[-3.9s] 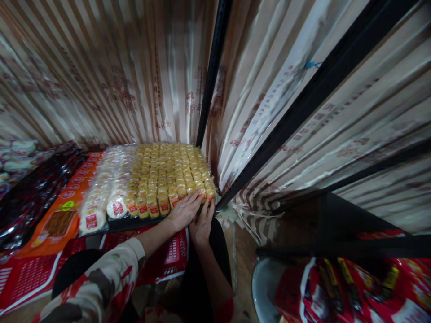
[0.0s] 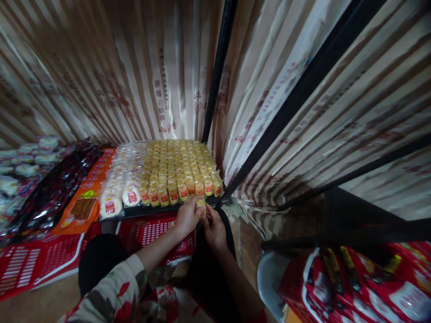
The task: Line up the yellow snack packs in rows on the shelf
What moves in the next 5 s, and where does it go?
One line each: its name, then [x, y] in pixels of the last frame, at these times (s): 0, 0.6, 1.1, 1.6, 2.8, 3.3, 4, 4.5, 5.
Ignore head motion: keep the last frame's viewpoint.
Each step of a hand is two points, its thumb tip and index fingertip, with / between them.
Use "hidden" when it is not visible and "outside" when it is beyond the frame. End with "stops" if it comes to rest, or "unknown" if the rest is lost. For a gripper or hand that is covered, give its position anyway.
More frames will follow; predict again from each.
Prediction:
yellow snack pack with red label: [201, 206] [184, 208] [150, 197] [152, 198] [143, 202] [174, 204] [181, 197] [176, 194] [177, 193]
left hand: [202, 207]/[203, 197] [180, 212]/[183, 199] [139, 200]/[143, 191] [142, 199]/[144, 189] [138, 204]/[132, 196] [166, 208]/[166, 198] [175, 201]/[175, 191] [173, 196]/[171, 188] [174, 197]/[173, 189]
right hand: [205, 216]/[205, 204] [182, 216]/[182, 207] [151, 214]/[148, 203] [155, 212]/[149, 202] [176, 209]/[170, 192] [172, 205]/[171, 192] [182, 203]/[181, 189] [180, 211]/[176, 196] [174, 209]/[175, 195]

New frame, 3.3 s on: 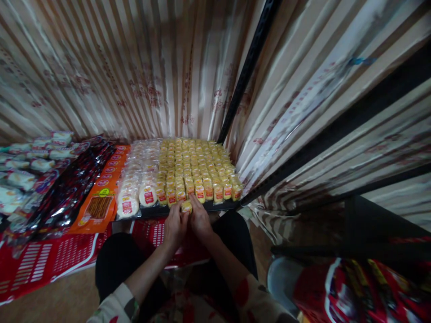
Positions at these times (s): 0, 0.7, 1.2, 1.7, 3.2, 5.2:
yellow snack pack with red label: [187, 206] [196, 200] [192, 197] stops
left hand: [186, 212]/[184, 202] [194, 206]/[193, 195] [192, 200]/[189, 191] [193, 201]/[191, 192] [195, 180]/[190, 170] unknown
right hand: [190, 210]/[188, 195] [201, 208]/[200, 193] [198, 216]/[195, 200] [191, 214]/[193, 199] [192, 213]/[191, 196] unknown

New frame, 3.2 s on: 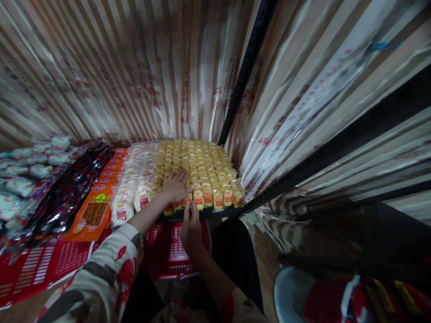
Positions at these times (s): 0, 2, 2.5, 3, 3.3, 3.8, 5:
yellow snack pack with red label: hidden hidden hidden [180, 240] [179, 240] [167, 232] [158, 205]

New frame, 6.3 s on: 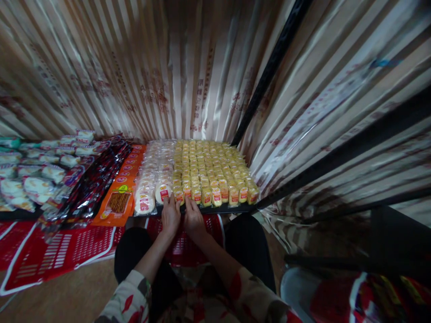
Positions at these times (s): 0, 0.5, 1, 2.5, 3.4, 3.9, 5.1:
left hand: [178, 201]/[175, 195] [178, 201]/[173, 193] [178, 203]/[172, 195] [187, 200]/[183, 192] stops
right hand: [188, 212]/[185, 197] [186, 208]/[185, 195] [187, 212]/[184, 198] [199, 212]/[196, 196] [198, 213]/[195, 197] [198, 214]/[195, 199] unknown

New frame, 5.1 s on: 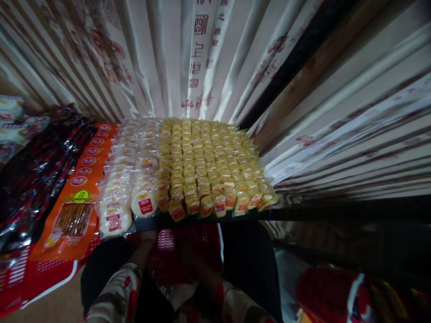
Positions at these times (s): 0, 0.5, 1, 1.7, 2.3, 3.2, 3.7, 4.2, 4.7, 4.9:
yellow snack pack with red label: hidden hidden hidden [204, 251] [232, 233] [239, 214] [268, 214] [262, 207] [248, 207] [246, 206]

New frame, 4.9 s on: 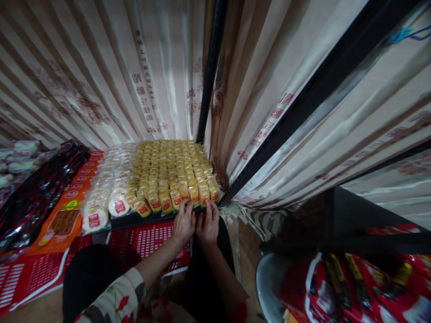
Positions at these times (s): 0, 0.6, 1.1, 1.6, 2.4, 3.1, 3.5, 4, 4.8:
yellow snack pack with red label: [195, 196] [194, 193] [194, 193] [194, 193] [194, 195] [189, 202] [188, 199] [189, 199] [185, 198]
left hand: [192, 212]/[195, 202] [198, 214]/[199, 200] [196, 214]/[199, 203] [194, 213]/[199, 204] [195, 217]/[199, 208] [181, 217]/[186, 209] [181, 215]/[185, 208] [184, 212]/[186, 209] [179, 210]/[182, 207]
right hand: [204, 213]/[207, 199] [204, 213]/[204, 198] [203, 212]/[207, 199] [202, 211]/[208, 196] [202, 207]/[210, 196] [189, 212]/[195, 200] [188, 208]/[194, 197] [192, 208]/[195, 199] [187, 206]/[191, 196]

